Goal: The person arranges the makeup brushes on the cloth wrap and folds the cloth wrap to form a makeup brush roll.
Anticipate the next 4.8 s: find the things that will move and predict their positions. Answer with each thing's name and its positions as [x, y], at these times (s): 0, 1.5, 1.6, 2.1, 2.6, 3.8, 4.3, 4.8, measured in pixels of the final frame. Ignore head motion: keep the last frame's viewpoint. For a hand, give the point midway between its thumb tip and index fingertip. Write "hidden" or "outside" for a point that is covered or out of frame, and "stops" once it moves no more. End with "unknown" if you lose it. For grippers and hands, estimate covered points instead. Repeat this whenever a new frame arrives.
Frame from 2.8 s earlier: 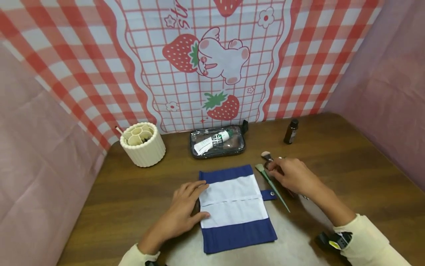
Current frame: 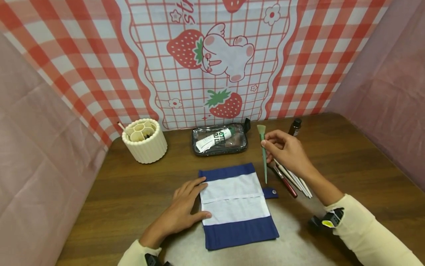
green makeup brush: [264, 154] [237, 155] [235, 155] [226, 158] [216, 165] [212, 188] [212, 204] [213, 204]
right hand: [262, 141] [237, 142] [235, 143] [225, 147] [216, 154] [209, 169] [211, 188] [223, 173]

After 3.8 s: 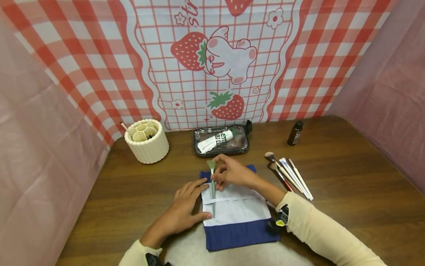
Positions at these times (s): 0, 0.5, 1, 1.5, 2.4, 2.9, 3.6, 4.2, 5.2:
green makeup brush: [213, 189] [214, 204] stops
red-handled makeup brush: [283, 180] [283, 180] [283, 180] [283, 180] [281, 181] [274, 164] [264, 154] [256, 151] [236, 160]
right hand: [211, 170] [212, 189] [225, 174] [267, 163] [270, 168] [268, 150] [263, 139] [256, 136] [236, 146]

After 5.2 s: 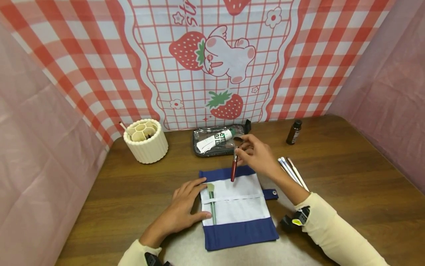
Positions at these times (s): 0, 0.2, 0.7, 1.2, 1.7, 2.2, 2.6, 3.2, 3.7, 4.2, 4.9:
red-handled makeup brush: [235, 160] [232, 163] [226, 175] [224, 183] [225, 196] [226, 203] stops
cream-handled fluffy makeup brush: hidden [284, 171] [284, 171] [284, 171] [284, 171] [284, 171] [284, 171] [284, 171] [281, 176] [275, 168] [274, 149]
right hand: [235, 145] [232, 148] [225, 158] [222, 167] [221, 180] [224, 188] [231, 177] [272, 157] [271, 164] [268, 155] [271, 134]

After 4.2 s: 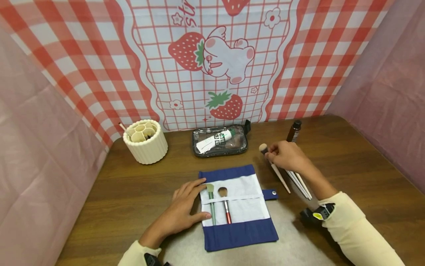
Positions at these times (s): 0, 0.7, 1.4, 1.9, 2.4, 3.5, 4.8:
cream-handled fluffy makeup brush: [275, 168] [273, 149] [255, 149] [241, 160] [234, 168] [236, 196] [235, 202]
right hand: [268, 155] [270, 135] [256, 134] [243, 143] [235, 151] [232, 178] [278, 157]

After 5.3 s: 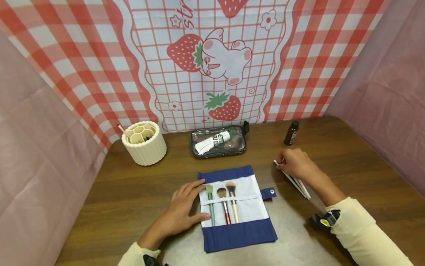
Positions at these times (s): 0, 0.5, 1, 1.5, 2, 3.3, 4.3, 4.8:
thin white makeup brush: [290, 180] [286, 176] [279, 161] [268, 155] [250, 162] [242, 192] [244, 204] [244, 204]
right hand: [278, 165] [275, 161] [274, 145] [265, 137] [250, 143] [239, 174] [247, 175] [278, 156]

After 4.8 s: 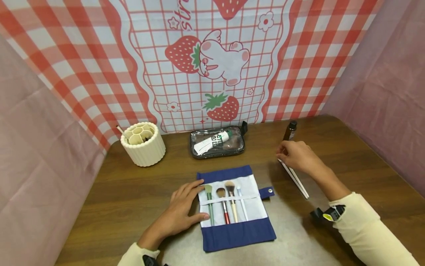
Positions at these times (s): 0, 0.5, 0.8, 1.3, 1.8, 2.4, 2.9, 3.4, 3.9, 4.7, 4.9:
thin white makeup brush: [294, 178] [292, 179] [291, 179] [283, 171] [276, 162] [259, 162] [248, 169] [246, 180] [246, 194] [248, 202] [248, 202]
right hand: [276, 156] [279, 161] [278, 162] [273, 152] [271, 142] [257, 142] [248, 149] [243, 159] [243, 174] [251, 168] [268, 156]

